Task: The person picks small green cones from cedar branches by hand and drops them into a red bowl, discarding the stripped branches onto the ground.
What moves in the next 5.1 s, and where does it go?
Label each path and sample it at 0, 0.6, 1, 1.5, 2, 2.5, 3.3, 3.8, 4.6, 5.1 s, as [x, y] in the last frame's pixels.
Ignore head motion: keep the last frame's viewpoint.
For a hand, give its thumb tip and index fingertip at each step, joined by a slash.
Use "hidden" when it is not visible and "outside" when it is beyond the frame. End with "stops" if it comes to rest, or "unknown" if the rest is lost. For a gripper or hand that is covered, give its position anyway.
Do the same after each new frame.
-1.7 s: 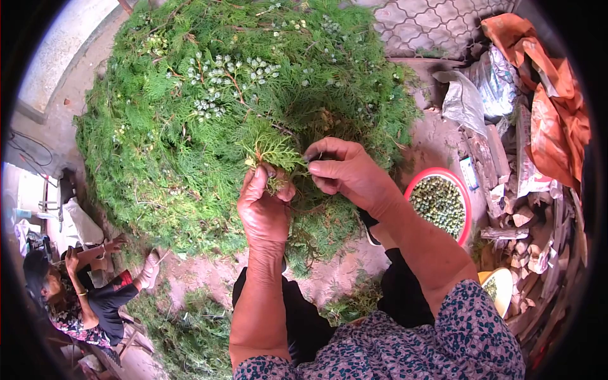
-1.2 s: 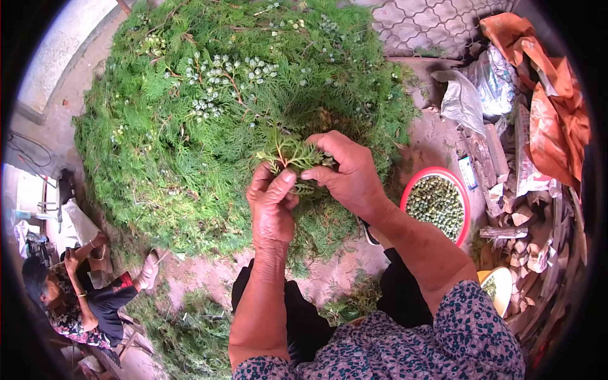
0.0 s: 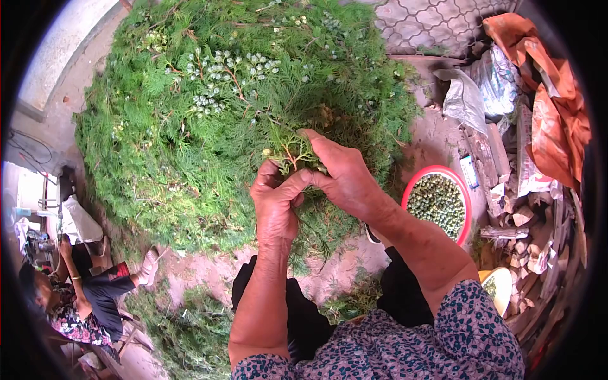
small green cedar sprig: [291, 158] [271, 152] [282, 155] [279, 158] [293, 159] [281, 166] [306, 171] [303, 168] stops
handful of small green cones: hidden hidden hidden [323, 156] [331, 155] [339, 155] hidden hidden hidden hidden
left hand: [306, 170]/[293, 158] [261, 164]/[272, 165] [272, 167]/[281, 184] [258, 167]/[264, 193] [280, 168]/[283, 192] [250, 175]/[260, 204] [316, 187]/[309, 190] [314, 185]/[307, 185] stops
right hand: [303, 173]/[304, 131] [324, 147]/[313, 138] [303, 166]/[301, 152] [326, 136]/[317, 150] [306, 170]/[301, 164] [335, 135]/[324, 134] [322, 172]/[318, 156] [320, 175]/[314, 152] [321, 172]/[318, 166] [318, 175]/[317, 160]

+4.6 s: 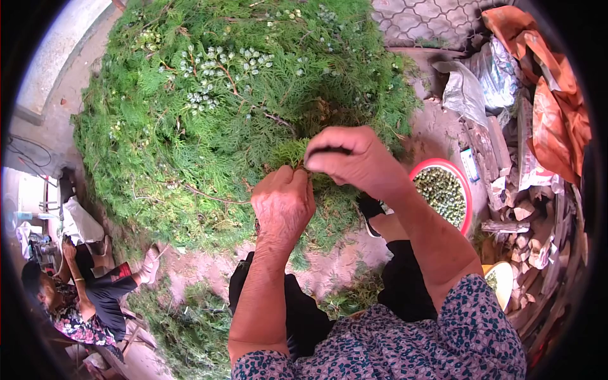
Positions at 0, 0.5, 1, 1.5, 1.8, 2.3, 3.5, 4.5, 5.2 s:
small green cedar sprig: [295, 159] [295, 159] [307, 160] [335, 171] [354, 200] [343, 285] hidden hidden hidden
large cedar branch with cone clusters: [241, 97] [241, 97] [241, 97] [241, 97] [241, 97] [241, 97] [241, 97] [247, 99] [265, 76]
handful of small green cones: hidden hidden hidden [386, 153] [434, 184] [473, 210] hidden hidden hidden
left hand: [305, 178]/[300, 185] [306, 178]/[304, 183] [315, 176]/[311, 182] [344, 192]/[342, 187] [357, 221]/[359, 197] [323, 291]/[337, 287] [224, 368]/[225, 366] [199, 233]/[201, 222] [205, 234]/[207, 222]
right hand: [314, 167]/[311, 161] [313, 170]/[311, 155] [315, 160]/[314, 151] [391, 133]/[377, 127] [451, 155]/[433, 159] [492, 198]/[478, 200] [470, 199]/[473, 196] [292, 132]/[294, 131] [344, 106]/[348, 121]

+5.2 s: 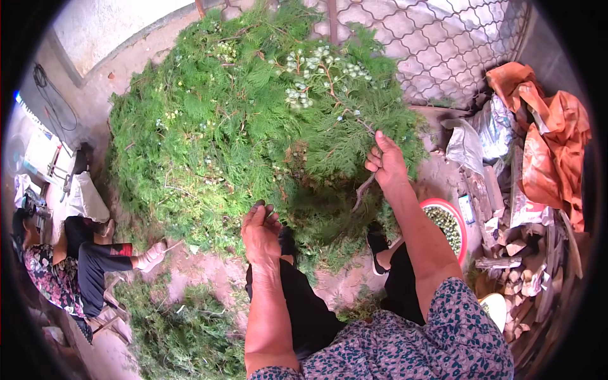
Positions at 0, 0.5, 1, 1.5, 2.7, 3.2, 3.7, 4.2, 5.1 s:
large cedar branch with cone clusters: [339, 103] [349, 111] [354, 208] [383, 196] [392, 182] [376, 210] [350, 249] [342, 290] [351, 251]
left hand: [259, 208]/[260, 202] [277, 214]/[278, 212] [354, 233]/[342, 233] [343, 242]/[340, 232] [357, 222]/[361, 212] [379, 193]/[377, 182] [318, 177]/[320, 165] [329, 245]/[329, 233] [345, 253]/[345, 252]
right hand: [380, 131]/[380, 141] [407, 160]/[406, 171] [420, 231]/[416, 243] [426, 228]/[419, 236] [417, 218]/[406, 224] [396, 234]/[384, 241] [388, 252]/[388, 266] [365, 272]/[370, 284] [368, 258]/[363, 247]

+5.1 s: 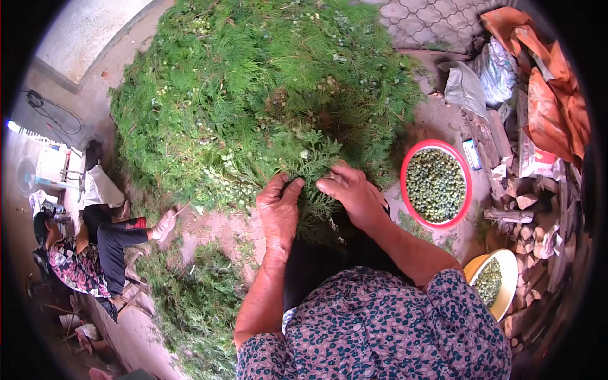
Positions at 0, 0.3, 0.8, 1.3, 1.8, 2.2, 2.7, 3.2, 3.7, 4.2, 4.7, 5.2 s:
large cedar branch with cone clusters: [287, 171] [282, 172] [273, 172] [278, 173] [267, 176] [275, 179] [274, 182] [273, 186] [274, 186] [276, 190] [261, 191] [264, 190]
handful of small green cones: hidden hidden hidden [270, 201] hidden hidden hidden hidden [252, 206] [239, 208] [229, 210] hidden
left hand: [301, 181]/[300, 181] [301, 187]/[297, 183] [291, 176]/[283, 174] [264, 175]/[269, 168] [232, 161]/[235, 156] [277, 179]/[274, 171] [255, 172]/[259, 169] [276, 190]/[270, 179] [246, 184]/[254, 176] [278, 187]/[276, 179] [219, 192]/[225, 192] [254, 189]/[255, 194]
right hand: [321, 184]/[320, 175] [305, 165]/[301, 163] [299, 182]/[301, 178] [300, 168]/[297, 159] [293, 163]/[293, 165] [286, 177]/[293, 181] [280, 190]/[288, 191] [279, 191]/[290, 195] [283, 189]/[299, 197] [284, 193]/[293, 200] [310, 163]/[301, 169] [309, 149]/[318, 120]

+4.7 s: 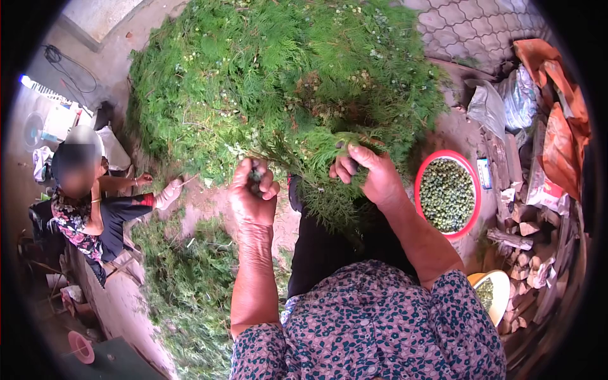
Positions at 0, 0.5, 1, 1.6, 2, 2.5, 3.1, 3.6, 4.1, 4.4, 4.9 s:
large cedar branch with cone clusters: [296, 165] [290, 168] [277, 166] [280, 169] [276, 168] [273, 163] [275, 168] [273, 166] [277, 166] [280, 174] [298, 164]
left hand: [248, 161]/[254, 162] [280, 165]/[280, 170] [282, 173]/[280, 180] [282, 175]/[279, 187] [283, 177]/[283, 179] [278, 171]/[270, 163] [246, 172]/[252, 167] [271, 170]/[269, 165] [275, 170]/[271, 168] [244, 165]/[252, 164] [204, 172]/[235, 162]
right hand: [354, 145]/[341, 150] [355, 131]/[363, 106] [279, 151]/[285, 132] [293, 155]/[282, 136] [283, 159]/[279, 159] [283, 169]/[288, 175] [285, 168]/[287, 176] [281, 175]/[290, 175] [280, 178]/[291, 176] [286, 175]/[279, 169] [314, 153]/[308, 134]

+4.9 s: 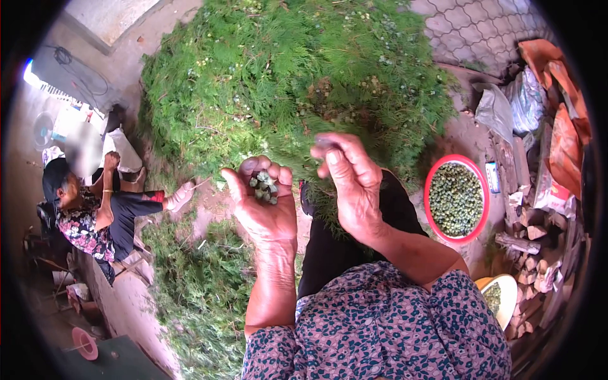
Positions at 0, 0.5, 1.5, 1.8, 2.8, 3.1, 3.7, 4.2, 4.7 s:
large cedar branch with cone clusters: [302, 165] [302, 165] [301, 168] [289, 162] [304, 167] [308, 166] [303, 164] [297, 159] [297, 162]
left hand: [222, 173]/[252, 165] [456, 194]/[448, 168] [293, 185]/[302, 186] [290, 172]/[292, 172] [311, 174]/[309, 174] [319, 177]/[317, 174] [316, 173]/[313, 173] [316, 173]/[320, 175] [319, 182]/[319, 182]
right hand: [327, 156]/[321, 139] [422, 165]/[403, 171] [446, 152]/[438, 153] [307, 212]/[297, 211] [349, 182]/[344, 176] [339, 184]/[339, 170] [346, 164]/[342, 170] [351, 166]/[347, 159] [331, 178]/[326, 172]

